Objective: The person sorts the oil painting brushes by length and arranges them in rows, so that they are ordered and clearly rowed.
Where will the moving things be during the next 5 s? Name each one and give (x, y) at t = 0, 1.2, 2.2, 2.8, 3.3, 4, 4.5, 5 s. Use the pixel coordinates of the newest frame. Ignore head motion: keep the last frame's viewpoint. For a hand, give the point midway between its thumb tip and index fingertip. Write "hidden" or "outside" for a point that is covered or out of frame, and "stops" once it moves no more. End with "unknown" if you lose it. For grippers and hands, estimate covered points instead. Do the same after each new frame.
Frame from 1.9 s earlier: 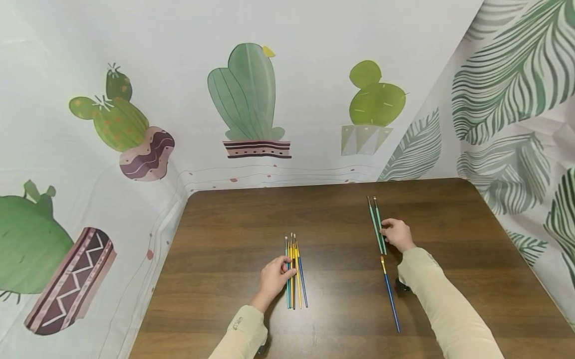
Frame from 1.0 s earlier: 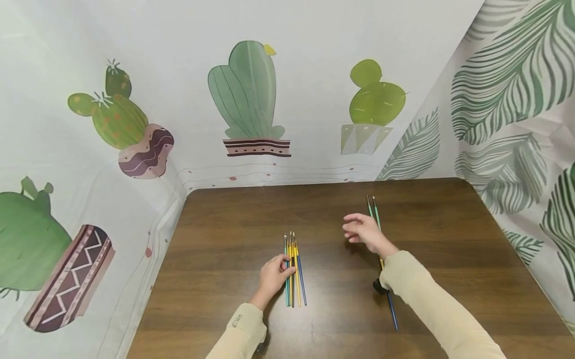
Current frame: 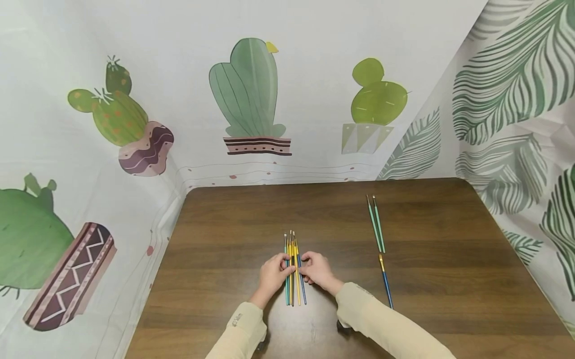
blue paintbrush with gold ferrule: (301, 271) (303, 271) (315, 264) (364, 258) (395, 274) (396, 290) stops
right hand: (301, 266) (300, 263) (315, 258) (365, 253) (396, 267) (396, 281) stops

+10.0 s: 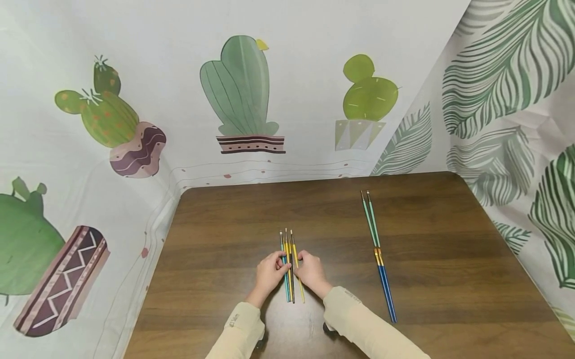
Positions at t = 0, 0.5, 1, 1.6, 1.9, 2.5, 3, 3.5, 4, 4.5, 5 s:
long yellow paintbrush: (297, 265) (299, 266) (299, 265) (300, 266) (306, 262) (358, 219) (384, 209) (385, 217) (383, 218) (381, 219) (378, 219)
right hand: (298, 266) (299, 266) (299, 266) (299, 265) (307, 260) (359, 220) (386, 210) (386, 217) (385, 219) (383, 220) (380, 221)

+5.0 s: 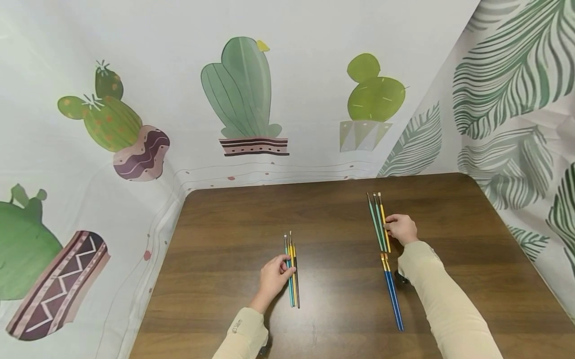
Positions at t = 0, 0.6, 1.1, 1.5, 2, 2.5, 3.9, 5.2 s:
right hand: (387, 224) (386, 223) (383, 224) (383, 223) (385, 223) (387, 221) (302, 266) (299, 266)

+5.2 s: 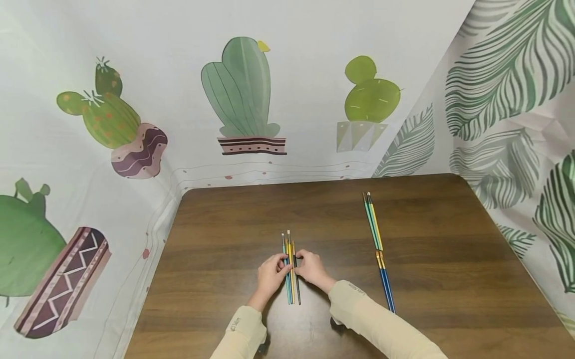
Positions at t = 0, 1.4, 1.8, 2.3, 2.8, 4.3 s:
black paintbrush with gold ferrule: (296, 272) (299, 271) (300, 271) (303, 269) (341, 258) (396, 286)
right hand: (296, 263) (296, 263) (296, 263) (303, 262) (341, 256) (396, 279)

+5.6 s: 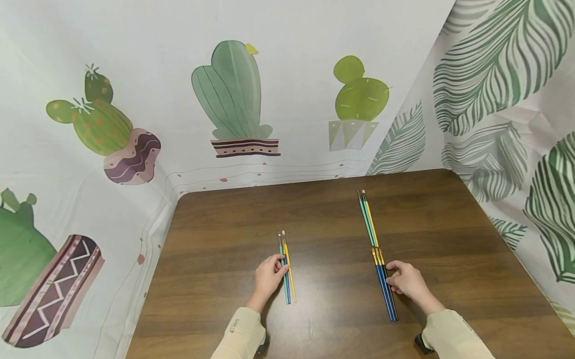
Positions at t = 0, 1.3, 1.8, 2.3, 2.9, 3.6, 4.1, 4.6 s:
right hand: (389, 277) (385, 266) (343, 252) (300, 267) (290, 270) stops

